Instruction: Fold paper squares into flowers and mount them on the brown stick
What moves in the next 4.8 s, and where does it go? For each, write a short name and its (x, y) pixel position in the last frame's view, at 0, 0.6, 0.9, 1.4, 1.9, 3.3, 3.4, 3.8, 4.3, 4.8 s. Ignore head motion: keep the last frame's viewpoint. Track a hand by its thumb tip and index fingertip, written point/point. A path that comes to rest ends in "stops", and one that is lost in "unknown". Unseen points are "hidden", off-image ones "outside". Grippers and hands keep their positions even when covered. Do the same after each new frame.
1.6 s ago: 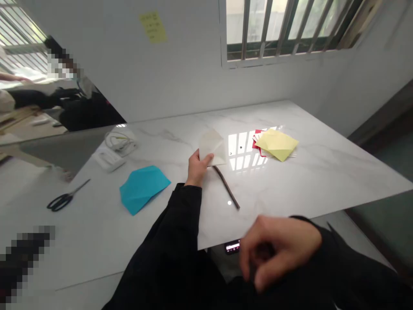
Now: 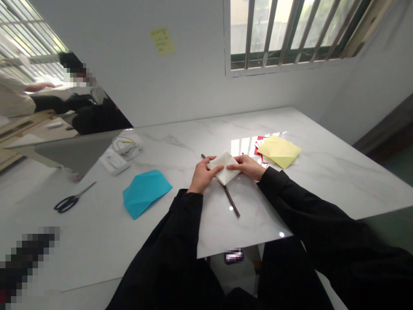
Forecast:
left hand: (225, 166)/(220, 160) (225, 165)/(218, 155) (225, 164)/(221, 154) (224, 166)/(226, 162) (224, 164)/(216, 150) (226, 162)/(210, 146) (223, 159)/(207, 147) (225, 163)/(221, 156) stops

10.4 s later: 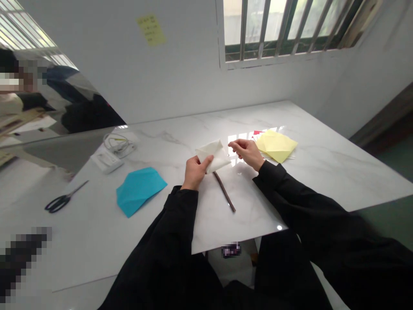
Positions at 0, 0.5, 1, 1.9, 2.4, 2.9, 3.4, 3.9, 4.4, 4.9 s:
white folded paper square: (214, 155) (202, 150) (207, 152) (209, 155) (216, 158) (218, 159) stops
left hand: (215, 155)/(212, 159) (201, 150)/(199, 157) (207, 152)/(204, 158) (209, 153)/(206, 157) (219, 157)/(215, 157) (222, 159)/(219, 160) stops
right hand: (229, 143)/(230, 148) (232, 153)/(231, 152) (231, 155)/(230, 156) (230, 144)/(232, 144) (225, 156)/(225, 156) (220, 160)/(222, 162) (221, 159)/(221, 161) stops

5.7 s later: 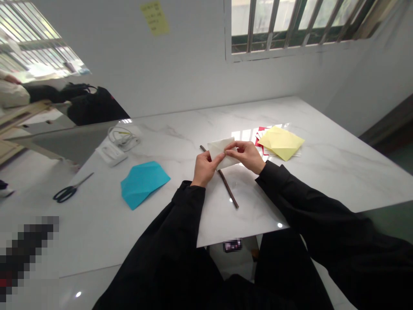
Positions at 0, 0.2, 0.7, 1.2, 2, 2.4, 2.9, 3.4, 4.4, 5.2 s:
white folded paper square: (223, 152) (223, 153) (223, 153) (224, 153) (224, 155) (225, 155) (225, 155) (224, 155) (231, 143) (236, 139)
left hand: (227, 152)/(224, 152) (227, 153)/(223, 153) (228, 152)/(224, 153) (228, 154)/(224, 154) (228, 153)/(225, 154) (229, 154)/(225, 154) (229, 154)/(225, 154) (226, 154)/(223, 154) (200, 158)/(205, 147) (217, 165)/(223, 165)
right hand: (224, 152)/(226, 152) (224, 151)/(231, 148) (224, 152)/(227, 145) (224, 153)/(227, 149) (225, 154)/(230, 151) (225, 154)/(230, 152) (224, 154)/(230, 152) (224, 155)/(227, 152) (231, 145)/(232, 145) (236, 140)/(237, 140)

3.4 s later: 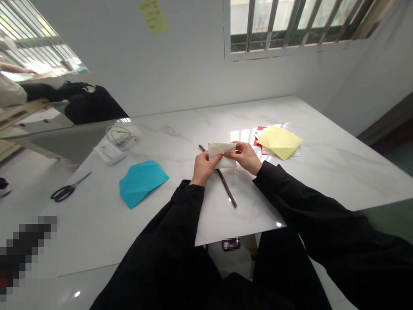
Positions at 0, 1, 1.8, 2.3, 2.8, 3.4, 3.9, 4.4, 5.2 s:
white folded paper square: (223, 154) (229, 143) (234, 138) (240, 132) (238, 136) (237, 148) (238, 151) (245, 146) (245, 150)
brown stick: (221, 175) (221, 175) (223, 171) (206, 122) (211, 161) (209, 183) (205, 184) (215, 198) (229, 197)
left hand: (224, 153)/(221, 153) (198, 158)/(203, 146) (216, 165)/(222, 165) (202, 140)/(197, 130) (215, 160)/(217, 147) (224, 161)/(221, 142) (220, 155)/(219, 152) (222, 163)/(221, 142) (227, 169)/(223, 142)
right hand: (222, 154)/(225, 151) (229, 144)/(230, 144) (235, 140)/(236, 139) (241, 133)/(242, 134) (235, 138)/(237, 139) (235, 150)/(239, 152) (239, 153)/(239, 155) (244, 149)/(242, 149) (243, 151)/(243, 151)

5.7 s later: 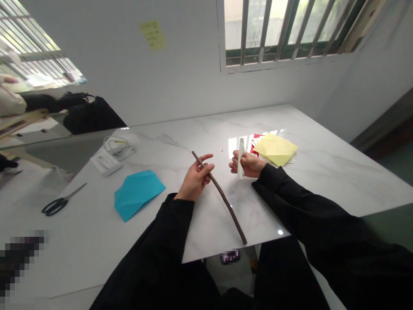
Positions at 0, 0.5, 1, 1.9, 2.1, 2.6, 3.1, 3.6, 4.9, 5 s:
white folded paper square: (241, 158) (242, 151) (245, 146) (244, 157) (234, 167) (233, 167) (230, 170) (231, 169) (224, 162) (224, 162)
brown stick: (223, 195) (227, 180) (221, 178) (207, 206) (206, 204) (205, 207) (203, 208) (205, 208) (204, 222) (204, 221)
left hand: (217, 165)/(212, 157) (210, 170)/(206, 165) (236, 187)/(239, 187) (218, 163)/(219, 153) (221, 166)/(220, 157) (225, 166)/(228, 157) (222, 164)/(227, 159) (224, 165)/(228, 159) (223, 164)/(219, 162) (223, 164)/(219, 162)
right hand: (239, 161)/(238, 159) (236, 151)/(240, 153) (242, 145)/(240, 148) (238, 157)/(239, 159) (231, 165)/(234, 165) (232, 164)/(234, 163) (231, 166)/(232, 164) (231, 164)/(231, 162) (223, 162)/(223, 158) (224, 162)/(223, 159)

